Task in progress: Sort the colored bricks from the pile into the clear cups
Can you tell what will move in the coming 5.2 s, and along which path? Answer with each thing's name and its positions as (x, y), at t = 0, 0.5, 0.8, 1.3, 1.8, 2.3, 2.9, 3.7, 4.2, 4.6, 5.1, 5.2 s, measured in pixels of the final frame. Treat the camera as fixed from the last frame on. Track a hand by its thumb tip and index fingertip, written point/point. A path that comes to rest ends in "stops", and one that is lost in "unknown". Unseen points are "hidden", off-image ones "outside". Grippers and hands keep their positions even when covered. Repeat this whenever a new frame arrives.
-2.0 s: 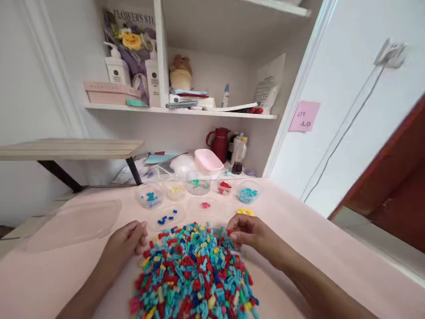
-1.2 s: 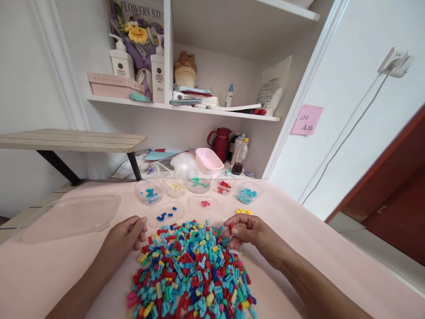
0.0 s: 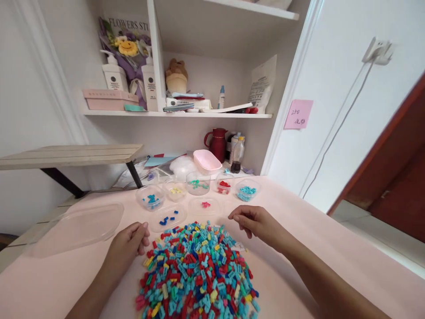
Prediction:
small red brick: hidden hidden hidden (221, 236) (225, 217) hidden hidden hidden hidden hidden hidden hidden
left hand: (150, 224)/(148, 240) (153, 224)/(150, 236) (154, 225)/(151, 236) (154, 224)/(151, 236) (152, 224)/(149, 240) (150, 223)/(148, 238) (149, 225)/(148, 238) (134, 226)/(138, 228) (138, 227)/(140, 227) (144, 224)/(145, 225) (147, 224)/(148, 225) (148, 223)/(148, 224)
right hand: (233, 217)/(231, 223) (228, 238)/(220, 234) (229, 238)/(221, 237) (226, 237)/(220, 236) (230, 217)/(226, 218) (238, 176)/(236, 178) (237, 214)/(232, 218) (237, 222)/(230, 227) (240, 228)/(228, 224) (233, 238)/(221, 227) (241, 237)/(227, 231) (242, 238)/(228, 230)

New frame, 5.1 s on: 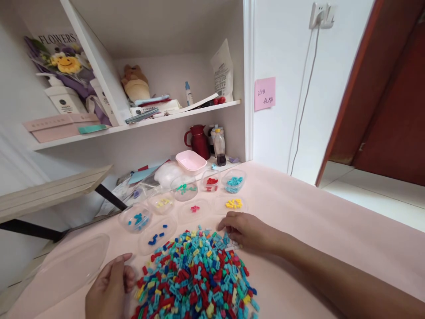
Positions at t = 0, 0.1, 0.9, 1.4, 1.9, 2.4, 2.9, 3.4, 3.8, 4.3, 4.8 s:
light blue brick: hidden hidden hidden hidden hidden (225, 236) (239, 176) hidden hidden hidden hidden
left hand: (126, 256)/(131, 255) (128, 254)/(132, 254) (134, 257)/(136, 256) (134, 257)/(136, 256) (137, 256)/(141, 255) (137, 254)/(142, 256) stops
right hand: (233, 235)/(219, 233) (234, 236)/(220, 232) (236, 238)/(231, 238) (234, 236)/(231, 239) (233, 233)/(230, 235) (233, 236)/(229, 236) (240, 178)/(239, 178) (230, 204)/(225, 206) (227, 235)/(217, 236) (229, 238)/(222, 236) (230, 238)/(224, 237)

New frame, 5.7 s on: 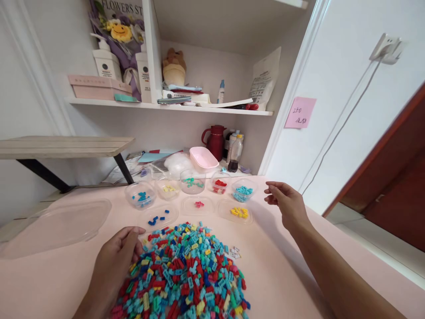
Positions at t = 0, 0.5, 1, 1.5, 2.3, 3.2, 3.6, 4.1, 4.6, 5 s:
light blue brick: hidden hidden hidden (228, 236) (255, 190) hidden hidden hidden hidden hidden
left hand: (140, 231)/(144, 232) (141, 228)/(143, 229) (143, 228)/(143, 229) (143, 228)/(143, 230) (143, 229)/(144, 233) (90, 222)/(99, 219) (100, 237)/(100, 233) (89, 252)/(101, 244) (97, 248)/(107, 241) (101, 245)/(109, 239)
right hand: (270, 186)/(267, 184) (232, 244)/(225, 239) (231, 239)/(228, 241) (235, 240)/(227, 241) (259, 185)/(258, 182) (237, 202)/(231, 202) (266, 196)/(264, 193) (228, 221)/(223, 223) (222, 236)/(211, 232) (220, 243)/(208, 237)

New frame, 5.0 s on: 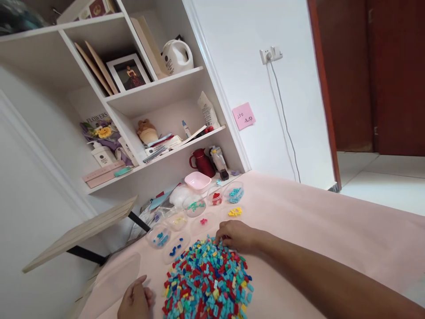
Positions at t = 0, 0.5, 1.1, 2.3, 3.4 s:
right hand: (225, 246)/(216, 246) (225, 244)/(221, 243) (222, 196)/(222, 195) (225, 244)/(224, 243) (225, 221)/(224, 223)

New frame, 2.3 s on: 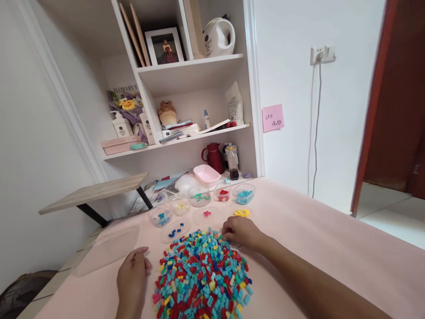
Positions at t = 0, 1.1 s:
right hand: (226, 239)/(225, 238) (231, 217)/(229, 219)

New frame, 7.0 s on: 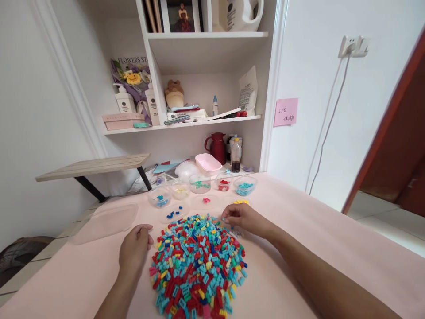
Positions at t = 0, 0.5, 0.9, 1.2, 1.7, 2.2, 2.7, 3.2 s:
light blue brick: (220, 219) (249, 167) hidden hidden hidden hidden hidden hidden
right hand: (227, 222)/(225, 224) (248, 169)/(248, 170) (251, 176)/(248, 175) (229, 205)/(226, 206) (229, 231)/(222, 228) (227, 219)/(226, 222) (227, 213)/(229, 216) (244, 168)/(244, 165)

